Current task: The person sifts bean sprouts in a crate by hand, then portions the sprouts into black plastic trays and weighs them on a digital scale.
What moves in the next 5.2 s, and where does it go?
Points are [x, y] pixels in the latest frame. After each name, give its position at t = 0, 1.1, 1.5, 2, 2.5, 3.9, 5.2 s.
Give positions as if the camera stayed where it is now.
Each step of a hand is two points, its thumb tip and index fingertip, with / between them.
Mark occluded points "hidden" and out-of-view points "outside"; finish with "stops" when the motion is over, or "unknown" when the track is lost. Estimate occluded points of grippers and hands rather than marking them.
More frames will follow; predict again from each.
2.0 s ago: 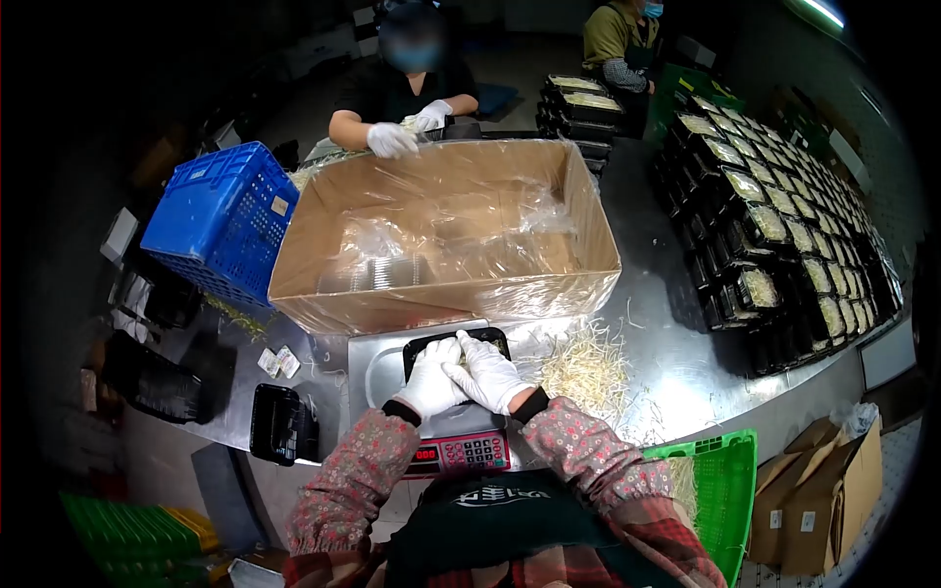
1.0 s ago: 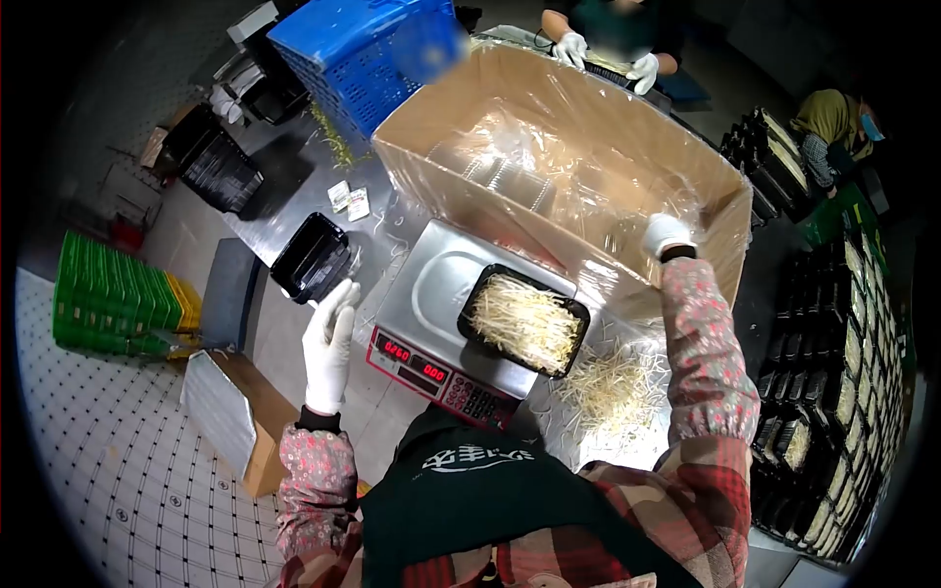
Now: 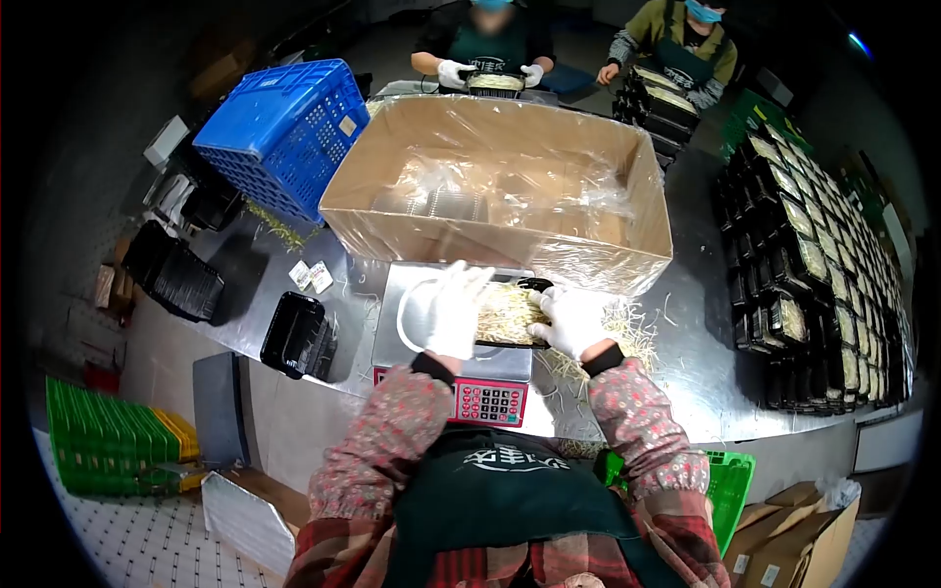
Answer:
black plastic tray: [503, 312] [503, 312] [505, 310] [502, 317] [497, 322] [497, 321] [588, 318]
clear plastic lid: [503, 310] [503, 309] [506, 309] [502, 315] [498, 320] [498, 318] [589, 315]
left hand: [455, 272]/[461, 262] [382, 279]/[366, 250] [462, 321]/[461, 287] [458, 285]/[459, 279] [459, 289]/[465, 284] [445, 342]/[443, 342] [426, 315]/[401, 284]
right hand: [532, 322]/[537, 299] [617, 310]/[622, 298] [556, 306]/[560, 293] [547, 295]/[541, 295] [545, 304]/[544, 300] [540, 349]/[550, 346] [621, 325]/[618, 317]

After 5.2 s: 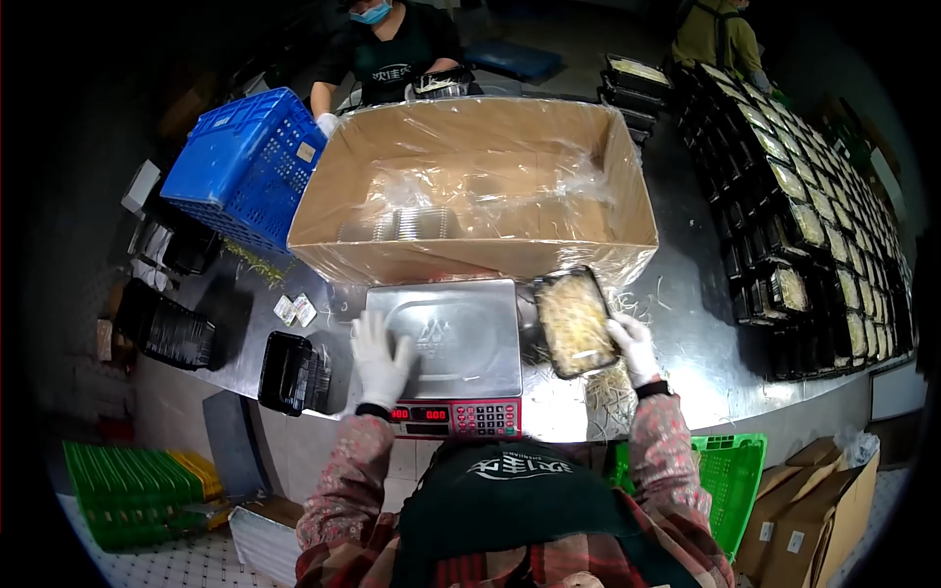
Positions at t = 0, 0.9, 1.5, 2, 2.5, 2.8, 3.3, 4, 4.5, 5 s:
black plastic tray: [575, 320] [806, 282] stops
black plastic tray: [285, 372] [285, 372] [285, 367] [293, 328] [412, 312] stops
clear plastic lid: [575, 319] [808, 280] stops
pile of bean sprouts: [615, 367] [615, 367] [615, 367] [615, 367] [615, 367] [609, 334] [635, 312] [615, 330] [611, 336] [587, 338]
left hand: [407, 341]/[377, 314] [564, 354]/[571, 342] [302, 372]/[292, 367] [312, 353]/[308, 350] [540, 430]/[566, 373] [589, 369]/[608, 307] [588, 356]/[601, 342] [598, 337]/[607, 307] [587, 351]/[603, 309] [587, 347]/[576, 334]
right hand: [609, 324]/[607, 315] [809, 289]/[807, 299] [648, 370]/[672, 351] [586, 389]/[613, 360] [583, 422]/[615, 363] [616, 368]/[620, 297] [649, 322]/[655, 308] [634, 341]/[633, 324] [629, 336]/[632, 306] [595, 357]/[612, 311]

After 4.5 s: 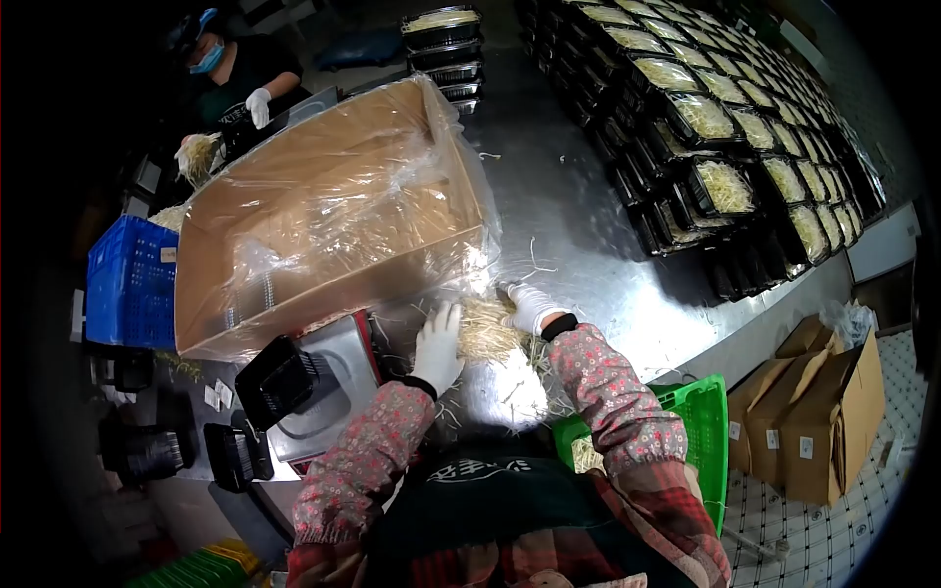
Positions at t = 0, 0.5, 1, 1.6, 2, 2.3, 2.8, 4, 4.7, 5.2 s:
black plastic tray: [275, 382] [275, 382] [282, 375] [316, 391] [311, 395] [307, 390] stops
pile of bean sprouts: [487, 328] [464, 336] [468, 287] [304, 400] stops
left hand: [458, 357]/[457, 309] [452, 356]/[444, 340] [245, 385]/[231, 379] [271, 404]/[258, 387] [269, 395]/[262, 380] [267, 384]/[265, 369] [480, 466]/[486, 426] [632, 448]/[666, 429] [625, 455]/[642, 443] [590, 492]/[618, 465]
right hand: [506, 322]/[503, 286] [477, 355]/[480, 301] [459, 315]/[456, 289] [296, 382]/[286, 353] [294, 412]/[297, 395] [305, 420]/[320, 417] [483, 505]/[484, 493] [641, 464]/[659, 445] [650, 494]/[666, 481] [600, 503]/[621, 483]

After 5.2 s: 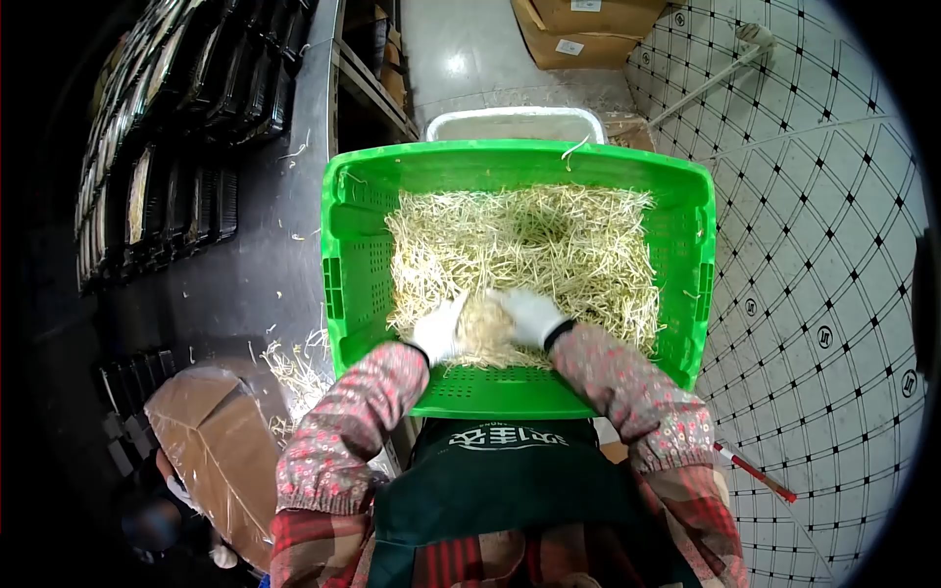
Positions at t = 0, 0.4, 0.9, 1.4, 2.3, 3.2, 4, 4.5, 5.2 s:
handful of bean sprouts: [482, 322] [474, 326] [465, 308] [494, 264] [485, 285] [320, 401] [324, 569] [318, 556] [317, 576]
left hand: [477, 349]/[464, 293] [460, 352]/[457, 288] [446, 330]/[441, 265] [451, 344]/[476, 309] [422, 345]/[423, 323] [340, 575]/[325, 570] [319, 565]/[306, 566] [323, 559]/[312, 556] outside
right hand: [501, 337]/[491, 293] [507, 356]/[484, 288] [501, 325]/[482, 262] [514, 282]/[510, 252] [501, 312]/[502, 246] [360, 416]/[297, 367] [338, 560]/[311, 559] [310, 535]/[302, 530] [266, 509]/[260, 500]

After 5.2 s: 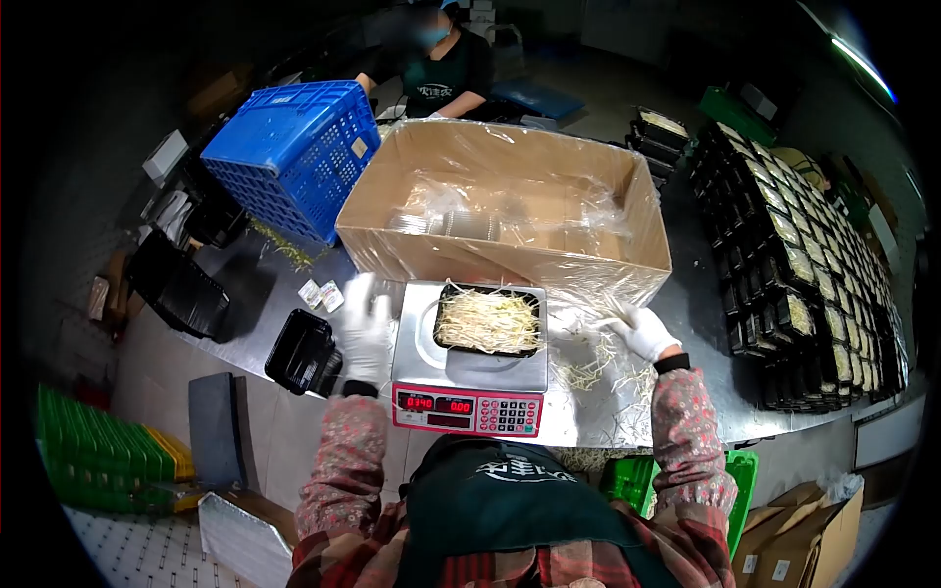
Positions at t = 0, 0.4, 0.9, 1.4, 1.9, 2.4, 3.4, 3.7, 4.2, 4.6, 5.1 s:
black plastic tray: [488, 319] [488, 319] [488, 319] [488, 319] [488, 319] [488, 319] [488, 319] [488, 319] [488, 319] [435, 343] [479, 320]
black plastic tray: [297, 350] [297, 348] [489, 287] [622, 320] [612, 335] stops
handful of bean sprouts: [487, 318] [487, 318] [487, 318] [487, 318] [487, 318] [487, 318] [487, 318] [487, 318] [487, 318] [448, 340] [490, 318]
small tuft of bean sprouts: [607, 313] [618, 317] [532, 252] [612, 323] [612, 341] stops
left hand: [383, 302]/[370, 278] [307, 370]/[303, 364] [472, 337]/[490, 319] [579, 362]/[599, 335] [474, 314]/[478, 282] [473, 320]/[469, 287] [500, 346]/[493, 291] [439, 357]/[426, 292] [491, 339]/[487, 297] [441, 367]/[437, 316] [487, 347]/[475, 292]
right hand: [610, 322]/[608, 310] [616, 328]/[615, 319] [555, 281]/[548, 250] [653, 332]/[655, 312] [500, 326]/[524, 280] [590, 294]/[595, 300] [583, 315]/[584, 311] [616, 346]/[623, 322] [474, 332]/[492, 302] [482, 321]/[469, 294] [574, 288]/[575, 273]

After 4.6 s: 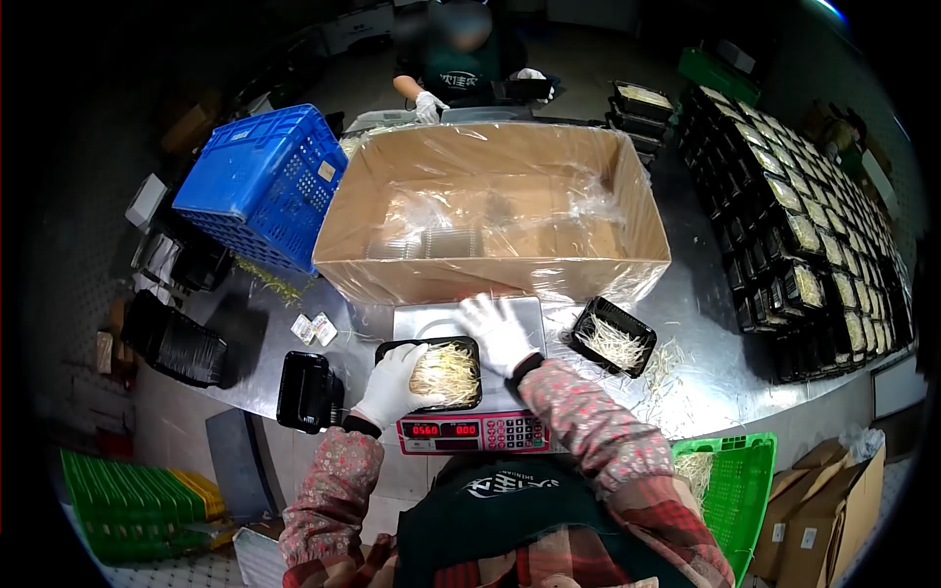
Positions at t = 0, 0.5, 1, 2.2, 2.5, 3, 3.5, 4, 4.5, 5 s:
black plastic tray: [429, 373] [472, 342] [475, 339] [475, 339] [476, 338] [480, 337] [479, 338] [476, 337] [558, 362] [816, 282]
clear plastic lid: hidden hidden hidden [471, 340] [475, 339] [478, 337] [477, 338] [476, 337] [567, 362] [819, 280]
handful of bean sprouts: [440, 373] [483, 341] [475, 339] [475, 339] [477, 340] [480, 338] [477, 339] [466, 343] [556, 363] [816, 282]
left hand: [439, 398]/[426, 347] [482, 373]/[463, 316] [358, 441]/[331, 417] [438, 385]/[417, 345] [431, 328]/[426, 313] [435, 316]/[435, 313] [434, 370]/[430, 365] [468, 365]/[490, 375] [501, 375]/[510, 389] [550, 360]/[556, 365]
right hand: [476, 340]/[459, 314] [566, 300]/[566, 283] [570, 230]/[574, 191] [549, 358]/[538, 305] [522, 309]/[524, 293] [511, 307]/[510, 306] [523, 359]/[532, 356] [439, 330]/[451, 293] [592, 348]/[590, 338] [825, 286]/[824, 296]

